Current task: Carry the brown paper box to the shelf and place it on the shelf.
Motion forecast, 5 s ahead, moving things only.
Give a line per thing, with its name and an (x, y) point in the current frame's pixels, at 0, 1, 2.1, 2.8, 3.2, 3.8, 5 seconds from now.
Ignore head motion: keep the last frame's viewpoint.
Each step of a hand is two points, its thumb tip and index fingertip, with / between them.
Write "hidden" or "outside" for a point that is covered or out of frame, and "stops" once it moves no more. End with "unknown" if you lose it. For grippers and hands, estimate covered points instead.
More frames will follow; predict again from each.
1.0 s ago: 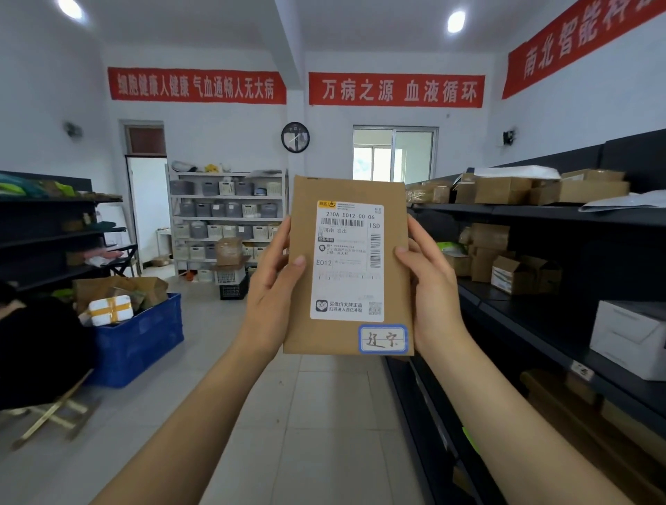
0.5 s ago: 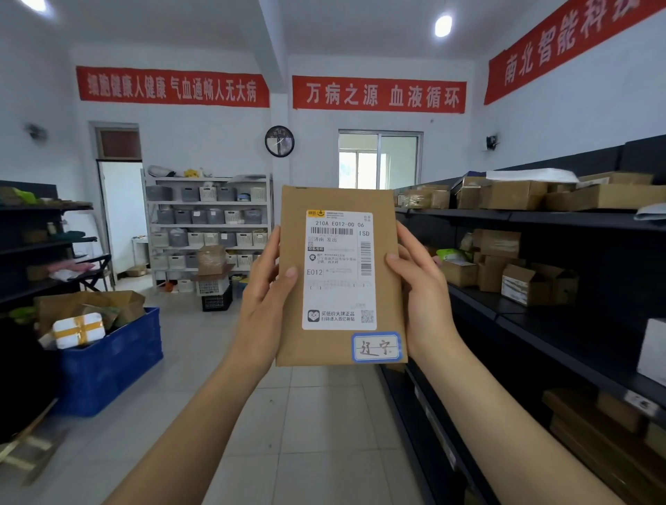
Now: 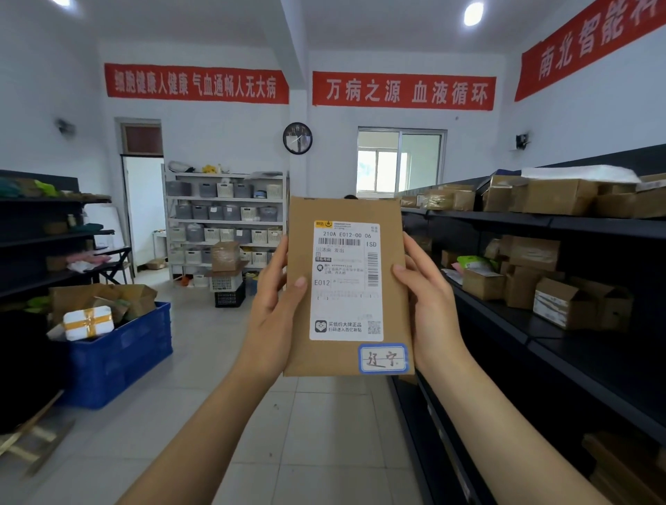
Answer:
brown paper box with white shipping label: (348, 286) (296, 248) (308, 231) (329, 224) (327, 225) (349, 225) (388, 320)
left hand: (309, 272)/(290, 231) (275, 240)/(260, 213) (291, 223)/(287, 209) (311, 218)/(312, 207) (313, 219)/(313, 210) (336, 220)/(337, 212) (390, 312)/(399, 309)
right hand: (391, 267)/(394, 230) (327, 238)/(328, 215) (326, 223)/(327, 209) (344, 218)/(345, 206) (340, 221)/(342, 215) (360, 221)/(361, 216) (397, 324)/(401, 325)

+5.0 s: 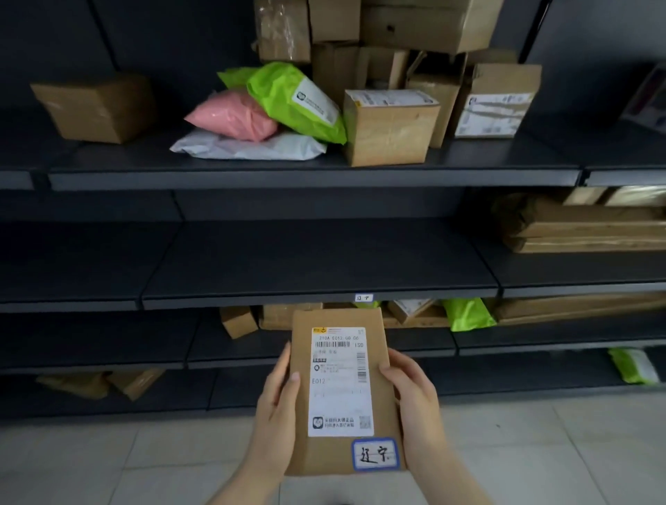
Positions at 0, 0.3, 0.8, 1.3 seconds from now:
brown paper box with white shipping label: (342, 388) (341, 363) (384, 285) (367, 244)
left hand: (300, 369)/(294, 336) (303, 342)/(300, 314) (352, 278)/(351, 277) (346, 237)/(340, 229)
right hand: (381, 364)/(380, 352) (379, 343)/(378, 333) (410, 274)/(408, 272) (396, 248)/(387, 245)

